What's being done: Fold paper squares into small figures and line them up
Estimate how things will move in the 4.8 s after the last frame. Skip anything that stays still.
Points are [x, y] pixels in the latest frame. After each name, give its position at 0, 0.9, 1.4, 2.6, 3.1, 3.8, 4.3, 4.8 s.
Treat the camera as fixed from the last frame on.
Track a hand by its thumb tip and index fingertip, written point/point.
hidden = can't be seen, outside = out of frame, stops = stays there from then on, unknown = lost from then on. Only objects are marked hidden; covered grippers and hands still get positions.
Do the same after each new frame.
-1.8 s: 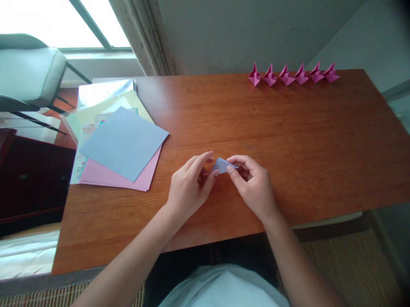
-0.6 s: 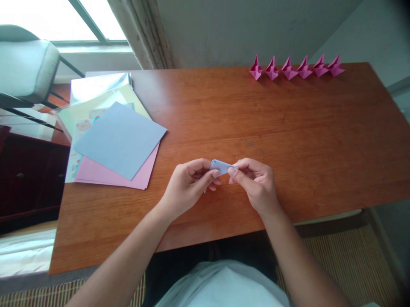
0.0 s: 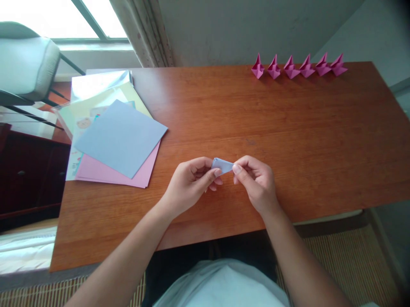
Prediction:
small folded blue paper: [222, 165] [223, 168] [225, 167] [223, 175] [221, 170] [222, 163] [228, 167] [229, 167]
left hand: [226, 171]/[223, 175] [229, 177]/[229, 181] [226, 174]/[224, 184] [224, 173]/[219, 173] [220, 167]/[218, 162] [214, 167]/[218, 158] [221, 175]/[224, 160] [223, 179]/[227, 159]
right hand: [234, 166]/[234, 178] [230, 170]/[232, 183] [232, 168]/[234, 183] [229, 174]/[229, 183] [225, 175]/[220, 175] [226, 169]/[222, 168] [223, 171]/[222, 170] [225, 170]/[224, 170]

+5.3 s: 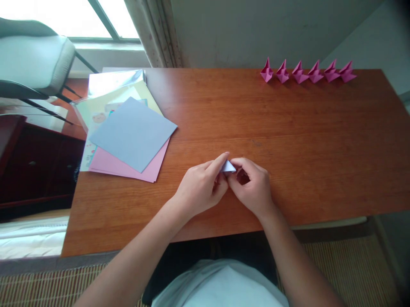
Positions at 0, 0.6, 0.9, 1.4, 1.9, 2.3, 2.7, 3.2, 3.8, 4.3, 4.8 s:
left hand: [220, 177]/[231, 155] [223, 168]/[231, 157] [219, 161]/[230, 157] [234, 172]/[229, 154] [230, 165]/[231, 166] [234, 173]/[233, 171] [235, 173]/[231, 172] [230, 173]/[228, 168] [231, 174]/[232, 168] stops
right hand: [228, 172]/[227, 171] [232, 171]/[223, 164] [230, 172]/[221, 164] [235, 170]/[226, 166] [236, 166]/[235, 159] [234, 166]/[233, 161] [233, 165]/[230, 161] [231, 166]/[226, 158] [230, 167]/[228, 162] [232, 166]/[230, 168] [232, 166]/[230, 168]

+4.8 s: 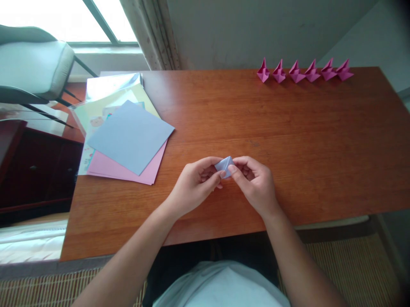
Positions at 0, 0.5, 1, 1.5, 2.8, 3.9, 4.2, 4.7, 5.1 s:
left hand: [230, 174]/[229, 168] [226, 169]/[228, 166] [223, 163]/[225, 160] [221, 177]/[227, 171] [224, 170]/[224, 174] [223, 166]/[221, 171] [224, 168]/[222, 171] [226, 170]/[227, 167] [227, 169]/[226, 171]
right hand: [229, 167]/[227, 169] [229, 167]/[228, 163] [230, 171]/[222, 166] [233, 173]/[225, 170] [232, 169]/[233, 174] [232, 166]/[237, 172] [233, 166]/[235, 171] stops

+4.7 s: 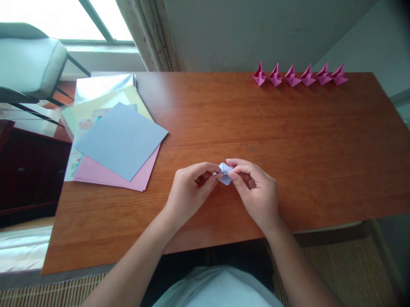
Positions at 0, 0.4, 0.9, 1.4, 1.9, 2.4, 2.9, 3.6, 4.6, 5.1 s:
small folded blue paper: [225, 174] [222, 170] [222, 172] [219, 177] [217, 181] [218, 181] [216, 180] [217, 185] [222, 176] [224, 175]
left hand: [220, 177]/[222, 173] [222, 175]/[220, 178] [222, 177]/[222, 175] [219, 175]/[219, 178] [222, 183]/[217, 186] [221, 180]/[221, 181] [218, 181]/[219, 181] [222, 186]/[221, 187] [223, 177]/[223, 170] [226, 177]/[224, 169]
right hand: [231, 175]/[229, 174] [226, 177]/[227, 176] [227, 177]/[227, 178] [226, 183]/[221, 186] [223, 187]/[217, 189] [225, 186]/[219, 188] [224, 185]/[215, 186] [220, 189]/[217, 193] [225, 177]/[227, 176] [227, 176]/[229, 171]

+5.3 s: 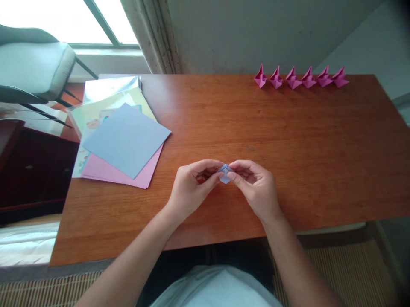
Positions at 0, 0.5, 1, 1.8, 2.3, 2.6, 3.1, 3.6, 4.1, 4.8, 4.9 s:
small folded blue paper: [225, 174] [224, 175] [227, 174] [229, 175] [225, 177] [222, 176] [234, 199] [224, 183] [218, 176] [217, 179] [217, 179]
left hand: [225, 175]/[223, 169] [224, 175]/[223, 171] [231, 178]/[225, 184] [229, 179]/[228, 187] [228, 177]/[222, 186] [227, 176]/[219, 186] [236, 193]/[229, 209] [224, 178]/[228, 180] [222, 174]/[219, 172] [225, 176]/[215, 176] [224, 177]/[216, 177]
right hand: [227, 174]/[230, 169] [225, 176]/[226, 173] [230, 174]/[230, 172] [231, 177]/[232, 174] [228, 178]/[229, 176] [229, 177]/[226, 173] [238, 194]/[237, 188] [225, 179]/[229, 172] [231, 180]/[221, 177] [225, 185]/[215, 184] [224, 185]/[216, 187]

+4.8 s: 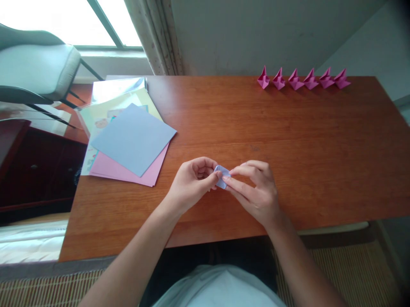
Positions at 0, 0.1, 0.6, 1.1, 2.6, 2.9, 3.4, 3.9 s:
small folded blue paper: [222, 177] [223, 177] [224, 175] [225, 179] [223, 176] [224, 172] [225, 168] [224, 172]
left hand: [231, 174]/[221, 174] [230, 174]/[222, 175] [230, 175]/[220, 173] [231, 180]/[226, 180] [228, 177]/[226, 179] [227, 171]/[223, 172] [232, 174]/[227, 169] [231, 174]/[222, 168]
right hand: [230, 183]/[221, 181] [229, 183]/[221, 185] [232, 180]/[226, 181] [234, 189]/[225, 189] [223, 177]/[227, 174] [225, 176]/[224, 167] [229, 171]/[229, 167] [232, 178]/[229, 180]

